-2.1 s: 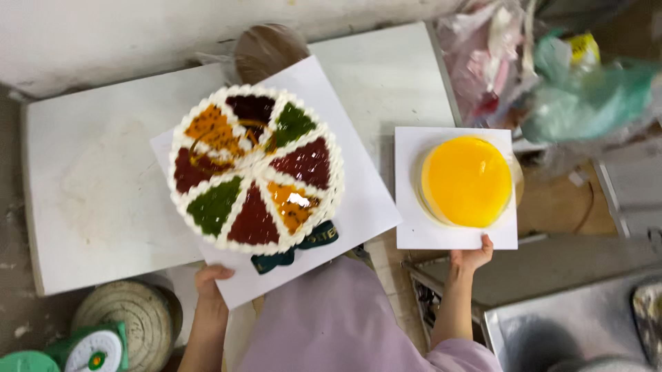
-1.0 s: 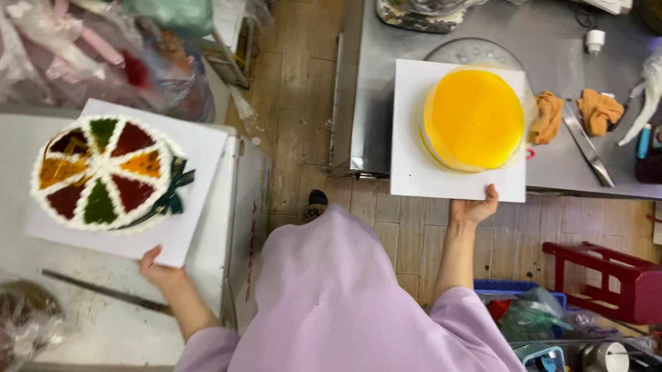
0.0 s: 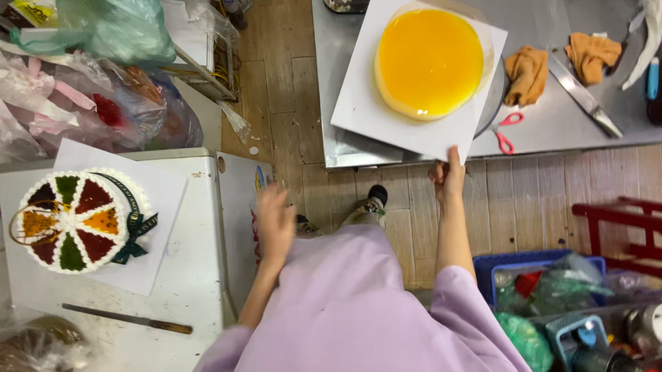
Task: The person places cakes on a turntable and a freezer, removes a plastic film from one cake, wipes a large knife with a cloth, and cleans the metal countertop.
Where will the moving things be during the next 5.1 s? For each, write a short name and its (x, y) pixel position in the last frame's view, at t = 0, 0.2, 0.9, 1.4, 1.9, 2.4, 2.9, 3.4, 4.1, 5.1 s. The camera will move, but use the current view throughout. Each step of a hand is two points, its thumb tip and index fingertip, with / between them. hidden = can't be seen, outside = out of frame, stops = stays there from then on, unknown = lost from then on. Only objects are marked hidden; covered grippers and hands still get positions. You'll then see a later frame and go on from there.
yellow glazed cake on white board: (429, 64) (431, 63) (459, 49) (472, 47) (462, 55) (467, 64) (480, 62) (477, 62) (493, 56) (485, 60)
clear plastic film strip: hidden (426, 120) (449, 109) (462, 101) (457, 115) (466, 125) (481, 121) (477, 119) (481, 115) (471, 119)
round metal cake turntable: (460, 88) (460, 88) (460, 88) (460, 88) (462, 91) (462, 91) (477, 86) (473, 87) (487, 83) (480, 89)
left hand: (291, 212)/(283, 195) (401, 185)/(400, 155) (459, 182)/(462, 161) (406, 116)/(382, 101) (402, 128)/(402, 134) (397, 130)/(359, 124) (421, 102)/(390, 74) (422, 96)/(389, 66) (434, 121)/(401, 91) (416, 114)/(390, 83)
right hand: (456, 147)/(444, 164) (462, 148)/(455, 171) (439, 176)/(433, 180) (528, 106)/(520, 116) (503, 123)/(502, 110) (499, 135)/(496, 124) (499, 135)/(495, 126) (500, 130)/(495, 119) (500, 128)/(546, 81) (543, 98)/(525, 75)

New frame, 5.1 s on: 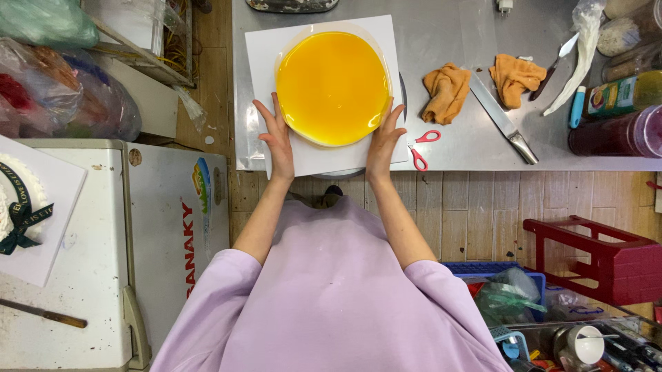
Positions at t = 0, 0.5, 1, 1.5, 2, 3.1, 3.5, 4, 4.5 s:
yellow glazed cake on white board: (332, 88) (333, 86) (344, 94) (345, 91) (341, 85) stops
round metal cake turntable: (338, 116) (338, 113) (325, 106) (322, 91) stops
left hand: (259, 138)/(254, 99) (285, 143)/(238, 118) (293, 139)/(271, 115) (315, 150)/(308, 139) (316, 142)/(306, 137) (318, 138)/(311, 138) (316, 133)/(313, 130) (316, 129)/(311, 129) (324, 138)/(322, 139)
right hand: (404, 131)/(405, 102) (373, 168)/(399, 143) (385, 163)/(390, 149) (384, 166)/(382, 155) (385, 167)/(383, 155) (387, 166)/(384, 155) (345, 152)/(343, 138) (336, 147)/(327, 137) (332, 141)/(339, 137)

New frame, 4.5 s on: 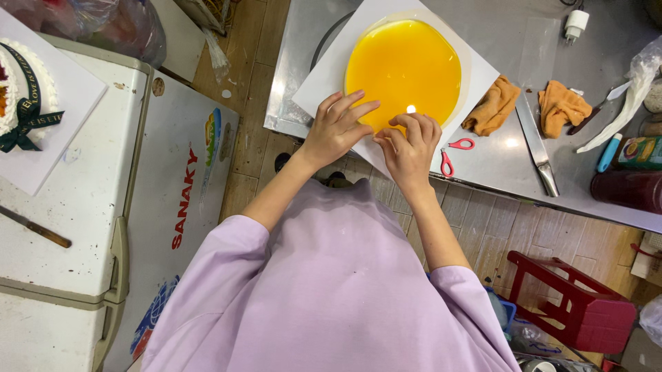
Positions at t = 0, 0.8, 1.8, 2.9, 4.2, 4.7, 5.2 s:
clear plastic film strip: (376, 133) (376, 135) (366, 132) (352, 119) (349, 109) (349, 112) (350, 117)
left hand: (368, 131)/(366, 132) (368, 136)/(370, 133) (364, 128)/(358, 129) (356, 117)/(350, 128) (347, 107)/(346, 114) (348, 113)/(348, 120) (348, 118)/(346, 122)
right hand: (375, 137)/(384, 134) (375, 139)/(384, 137) (370, 138)/(378, 137) (353, 109)/(363, 112) (352, 103)/(360, 107) stops

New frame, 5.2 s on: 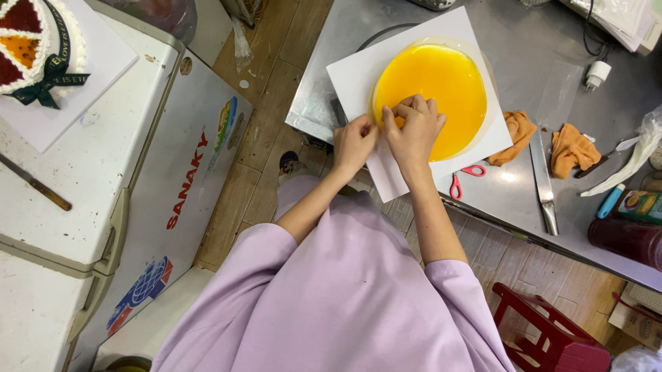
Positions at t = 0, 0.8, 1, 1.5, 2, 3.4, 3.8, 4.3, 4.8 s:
clear plastic film strip: (379, 124) (379, 123) (381, 133) (384, 137) (397, 146) (405, 155) (402, 151) (404, 142) (399, 139)
left hand: (375, 125)/(372, 128) (375, 127)/(376, 123) (376, 140)/(373, 139) (381, 143)/(374, 130) (387, 151)/(383, 149) (393, 152)/(397, 148) (393, 145)/(394, 143) (386, 142)/(393, 140) (392, 139)/(393, 139)
right hand: (384, 110)/(391, 116) (386, 111)/(393, 118) (386, 112)/(394, 119) (386, 136)/(401, 128) (405, 154)/(405, 146) (405, 163)/(413, 164) (404, 157)/(411, 159) (407, 140)/(421, 134) (402, 135)/(413, 135)

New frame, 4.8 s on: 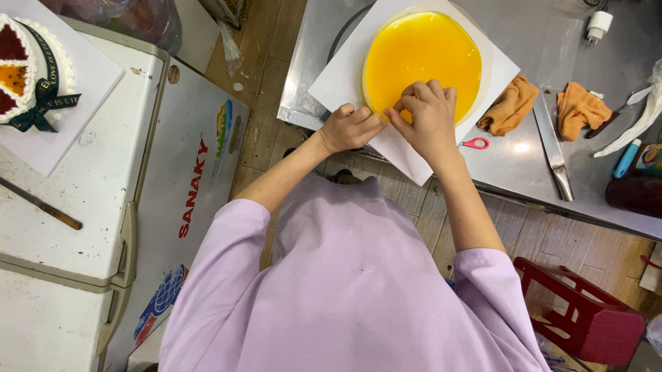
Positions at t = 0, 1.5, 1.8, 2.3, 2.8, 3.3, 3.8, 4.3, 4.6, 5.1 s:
yellow glazed cake on white board: (422, 71) (417, 73) (415, 79) (403, 75) (386, 74) (368, 81) (338, 115) (268, 140) (250, 145) (250, 145)
clear plastic film strip: (386, 120) (385, 132) (364, 120) (319, 90) (280, 114) (268, 132) (230, 140) (201, 146) (172, 162) (170, 221)
round metal cake turntable: (396, 72) (396, 66) (396, 69) (404, 85) (389, 99) (373, 100) (351, 112) (318, 123) stops
left hand: (379, 121)/(380, 121) (368, 125)/(367, 122) (332, 113)/(326, 113) (264, 115)/(258, 117) (199, 140)/(192, 144) (158, 174)/(151, 178) (98, 198)/(92, 204) (59, 239)/(52, 248) (53, 280)/(49, 288) (95, 299)/(98, 292)
right hand: (387, 115)/(399, 115) (412, 99)/(423, 90) (513, 96)/(515, 101) (492, 111)/(493, 114) (450, 136)/(453, 134) (370, 162)/(375, 154) (321, 163)/(322, 158) (278, 149)/(282, 134) (256, 135)/(249, 126) (202, 156)/(200, 151)

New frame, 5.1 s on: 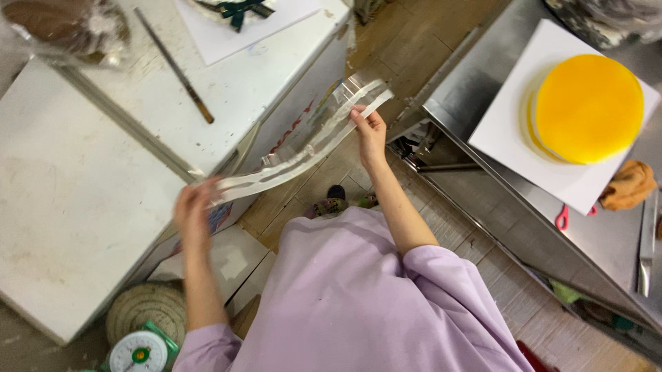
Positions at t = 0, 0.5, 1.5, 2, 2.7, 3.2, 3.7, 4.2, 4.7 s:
clear plastic film strip: (302, 155) (322, 159) (359, 131) (365, 154) (398, 151) (397, 132) (389, 167) (389, 162) (444, 116)
left hand: (207, 188)/(211, 185) (326, 117)/(317, 123) (344, 133)/(344, 125) (383, 140)/(370, 115) (386, 151)/(390, 139) (387, 125)/(392, 118) (385, 138)/(388, 138) (380, 143)/(386, 139) (437, 99)/(438, 91)
right hand: (355, 115)/(353, 110) (335, 146)/(328, 139) (371, 141)/(382, 124) (367, 159)/(399, 124) (413, 131)/(432, 115) (411, 149)/(426, 123) (415, 157)/(416, 152) (418, 163)/(413, 157) (522, 164)/(529, 145)

